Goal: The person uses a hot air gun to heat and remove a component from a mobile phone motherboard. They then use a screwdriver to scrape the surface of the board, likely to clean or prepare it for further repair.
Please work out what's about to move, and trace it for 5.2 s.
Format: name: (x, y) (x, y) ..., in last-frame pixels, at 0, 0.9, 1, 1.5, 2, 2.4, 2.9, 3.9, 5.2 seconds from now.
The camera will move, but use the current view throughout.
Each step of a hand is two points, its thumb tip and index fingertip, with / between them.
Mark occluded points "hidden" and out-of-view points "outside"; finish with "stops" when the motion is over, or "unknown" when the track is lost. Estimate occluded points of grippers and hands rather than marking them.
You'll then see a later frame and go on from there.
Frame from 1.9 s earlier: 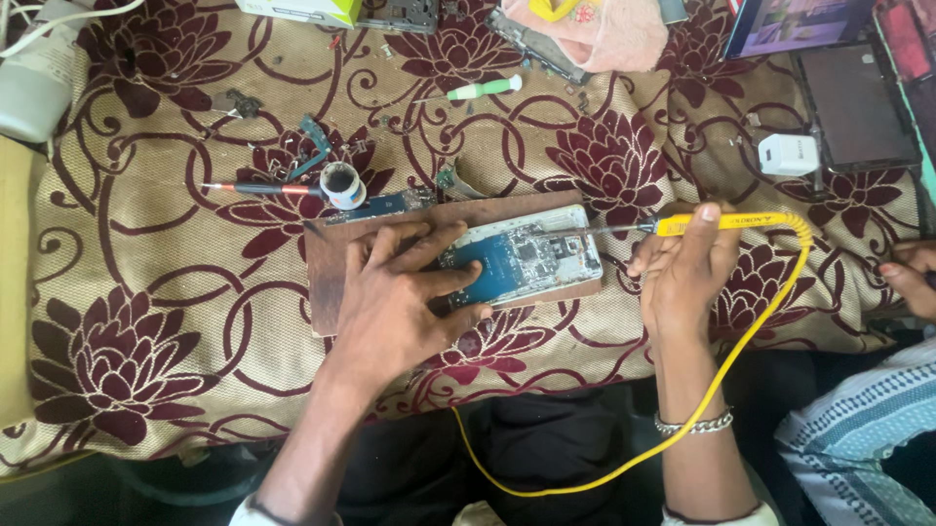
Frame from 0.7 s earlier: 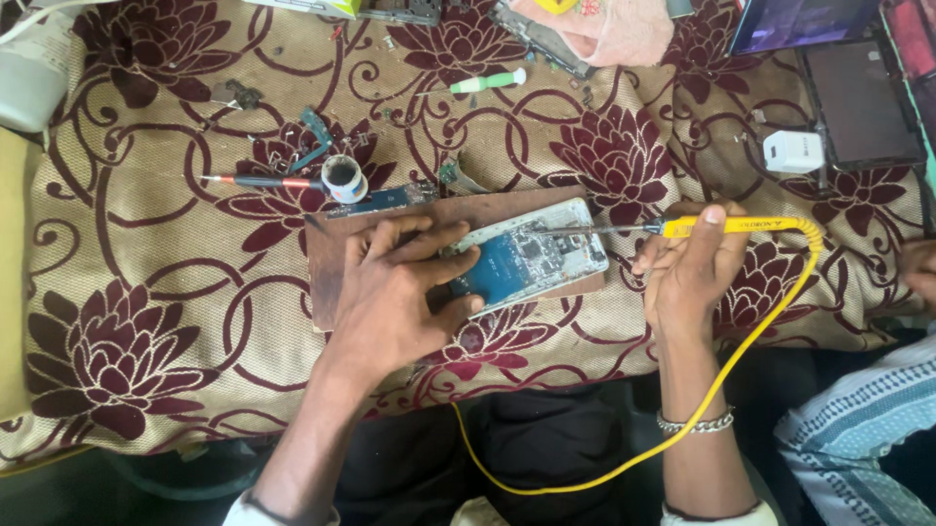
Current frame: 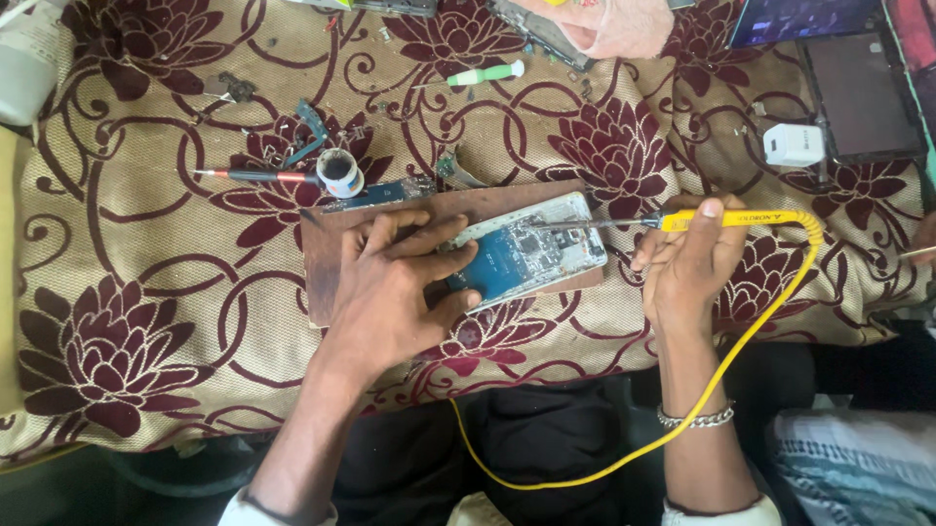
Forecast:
yellow soldering iron: (702, 219) (697, 222) (698, 222) (690, 222) (694, 222) (697, 220) (714, 227) (716, 232) (722, 247)
left hand: (473, 306)/(471, 253) (474, 307)/(472, 248) (474, 307)/(472, 246) (473, 306)/(469, 235) (473, 308)/(461, 213) (475, 307)/(461, 216) (474, 307)/(464, 220) (472, 310)/(470, 244) (480, 331)/(467, 243)
right hand: (717, 203)/(700, 212) (711, 204)/(694, 213) (711, 204)/(695, 213) (699, 204)/(687, 206) (711, 208)/(693, 206) (723, 209)/(700, 207) (748, 217)/(721, 213) (745, 214)/(733, 209) (756, 227)/(743, 228)

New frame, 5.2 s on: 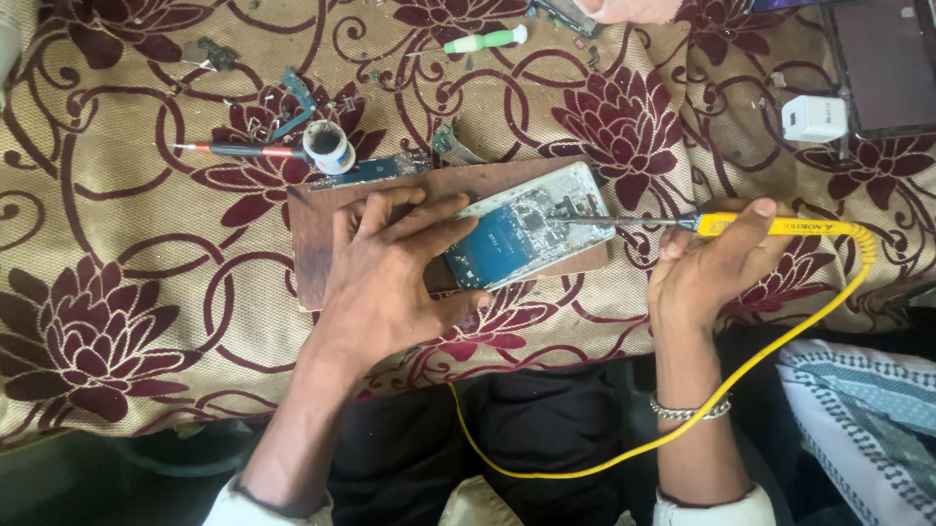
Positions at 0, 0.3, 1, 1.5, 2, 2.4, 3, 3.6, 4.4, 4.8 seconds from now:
yellow soldering iron: (736, 225) (734, 222) (738, 215) (722, 199) (717, 199) (715, 198) (714, 196) (723, 201) (742, 223) (738, 217)
right hand: (775, 204)/(759, 205) (770, 200)/(753, 205) (783, 201)/(753, 202) (769, 193)/(733, 195) (760, 190)/(726, 192) (757, 189)/(726, 187) (756, 189)/(721, 191) (775, 195)/(740, 187) (799, 209)/(762, 204) (792, 206)/(763, 195)

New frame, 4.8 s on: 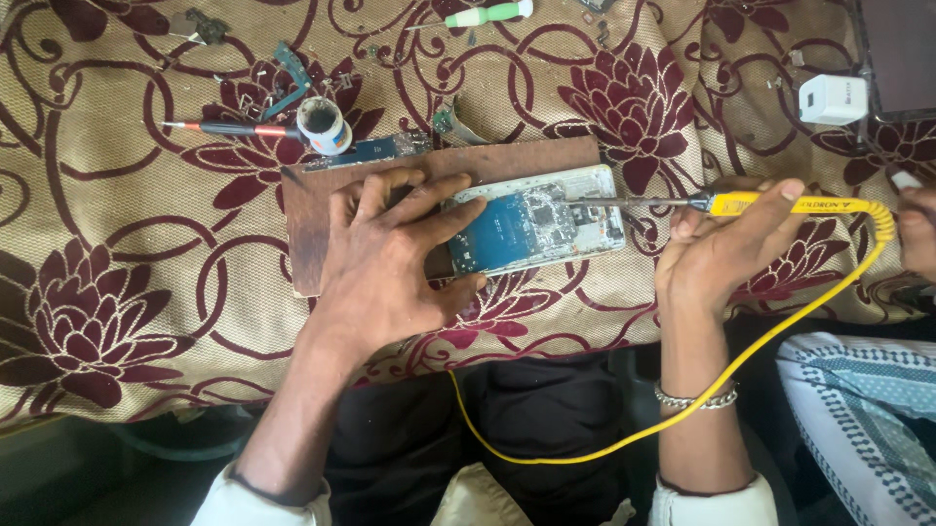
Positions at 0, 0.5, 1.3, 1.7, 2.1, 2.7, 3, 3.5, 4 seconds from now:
yellow soldering iron: (749, 205) (746, 199) (738, 192) (745, 195) (740, 193) (731, 183) (728, 180) (722, 182) (718, 181)
right hand: (807, 193)/(775, 181) (798, 187)/(765, 180) (790, 184)/(756, 181) (802, 183)/(762, 180) (793, 180)/(758, 179) (778, 170)/(741, 177) (771, 164)/(729, 178) (763, 162)/(724, 179) (759, 167)/(723, 176)

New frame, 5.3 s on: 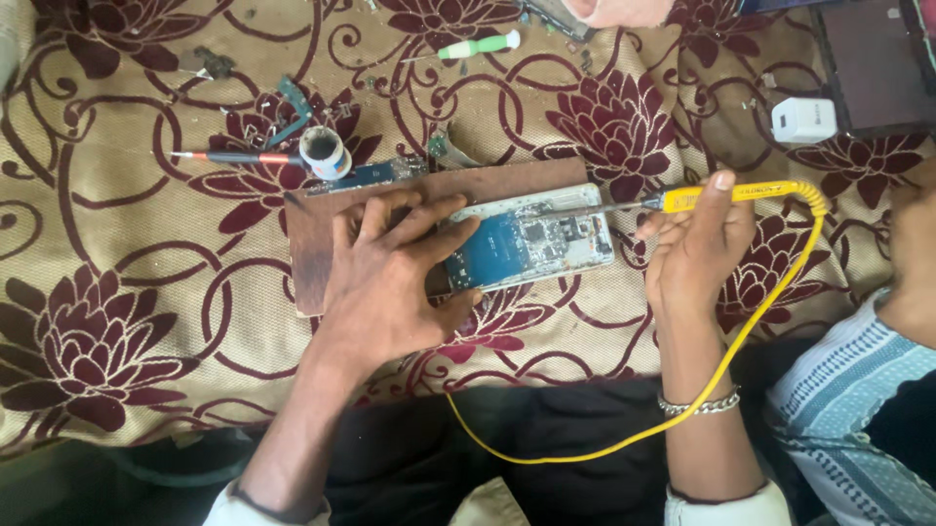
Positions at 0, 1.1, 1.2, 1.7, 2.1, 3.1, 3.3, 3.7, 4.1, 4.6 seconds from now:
yellow soldering iron: (702, 196) (733, 210) (737, 211) (728, 209) (727, 208) (702, 77) (708, 82) (696, 95) (709, 92) (709, 102)
blue phone motherboard: (505, 247) (502, 231) (502, 230) (498, 231) (499, 230) (498, 217) (505, 199) stops
white phone frame: (528, 238) (528, 226) (528, 225) (522, 223) (524, 222) (522, 213) (529, 194) stops
left hand: (467, 305)/(470, 223) (469, 289)/(464, 211) (469, 286)/(464, 211) (469, 285)/(462, 208) (468, 284)/(466, 210) (469, 276)/(464, 199) (484, 235)/(475, 158) (536, 111)/outside (548, 104)/outside (540, 107)/outside
right hand: (735, 177)/(704, 191) (787, 199)/(750, 197) (789, 201)/(755, 196) (770, 191)/(746, 193) (759, 186)/(743, 187) (707, 60)/(711, 71) (729, 62)/(729, 66) (692, 84)/(703, 86) (702, 80)/(713, 81) (720, 79)/(718, 83)

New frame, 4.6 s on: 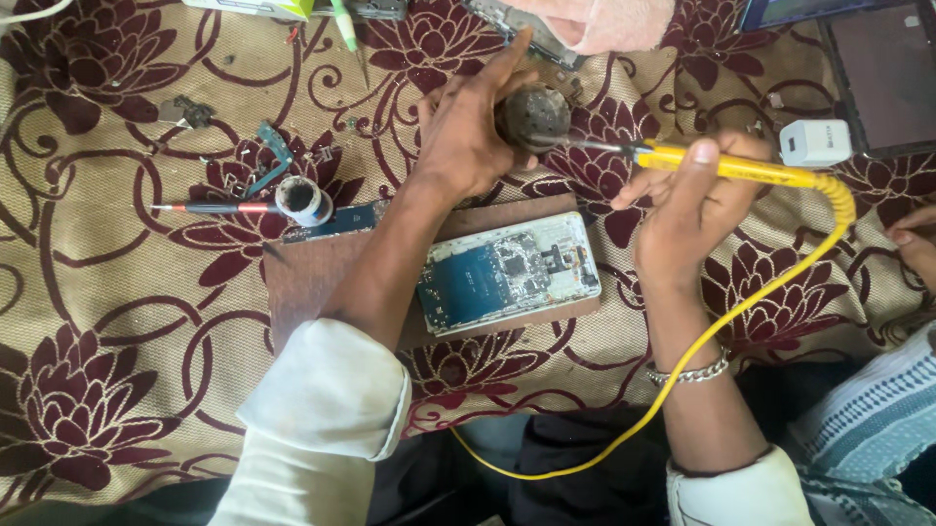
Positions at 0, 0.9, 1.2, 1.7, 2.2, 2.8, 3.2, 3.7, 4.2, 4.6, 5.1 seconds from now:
yellow soldering iron: (699, 162) (701, 196) (740, 181) (768, 216) (767, 264) (750, 254) (746, 287) (878, 283) (747, 209) (742, 219) (740, 230)
blue phone motherboard: (483, 281) (483, 281) (483, 281) (483, 281) (483, 281) (483, 281) (483, 281) (483, 281) (483, 281) (483, 281) (500, 292)
white phone frame: (507, 273) (507, 273) (507, 273) (507, 273) (507, 273) (507, 273) (507, 273) (507, 273) (507, 273) (507, 273) (523, 285)
small round metal tin: (535, 117) (531, 123) (533, 132) (532, 139) (529, 149) (535, 151) (544, 158) (499, 148) (480, 120) (470, 143) (470, 143)
left hand: (532, 171)/(520, 31) (507, 156)/(565, 45) (494, 162)/(578, 54) (499, 162)/(593, 26) (525, 193)/(574, 33) (501, 179)/(589, 64) (496, 190)/(574, 71) (504, 196)/(460, 36) (497, 161)/outside (486, 304)/(486, 226) (505, 355)/(491, 276)
right hand: (706, 140)/(706, 143) (694, 179)/(704, 183) (741, 161)/(752, 166) (768, 202)/(788, 205) (760, 270)/(799, 243) (743, 250)/(769, 238) (763, 278)/(767, 265) (934, 273)/(907, 257) (781, 185)/(751, 190) (777, 196)/(748, 204) (774, 206)/(753, 211)

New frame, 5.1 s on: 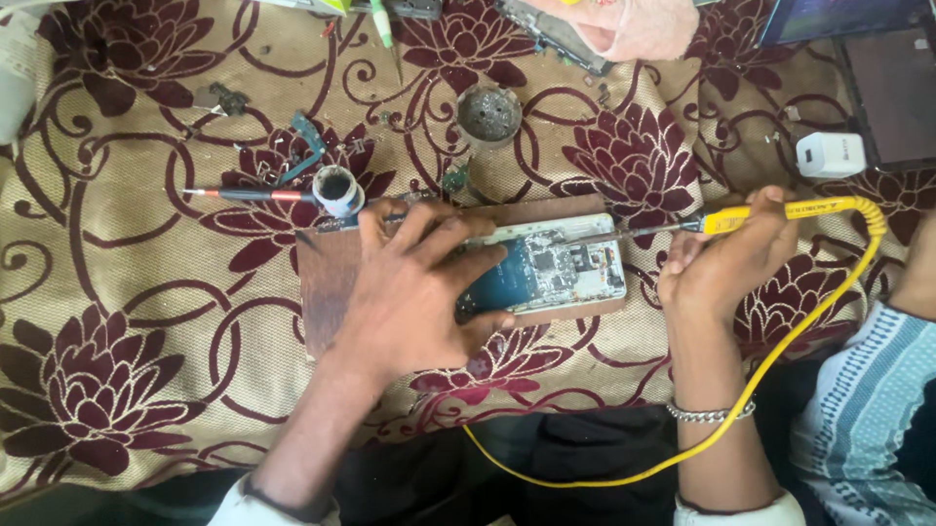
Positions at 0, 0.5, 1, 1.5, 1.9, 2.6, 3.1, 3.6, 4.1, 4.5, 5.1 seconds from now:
yellow soldering iron: (746, 216) (747, 215) (741, 218) (735, 214) (724, 209) (744, 214) (735, 213) (730, 208) (738, 212) (750, 221) (755, 229)
left hand: (509, 333)/(498, 254) (501, 317)/(495, 256) stops
right hand: (783, 194)/(760, 198) (781, 198)/(770, 189) (775, 194)/(756, 198) (769, 186)/(745, 200) (762, 183)/(734, 207) (782, 189)/(765, 196) (771, 186)/(752, 196) (768, 183)/(742, 202) (785, 189)/(752, 195) (788, 201)/(776, 200) (792, 214)/(786, 200)

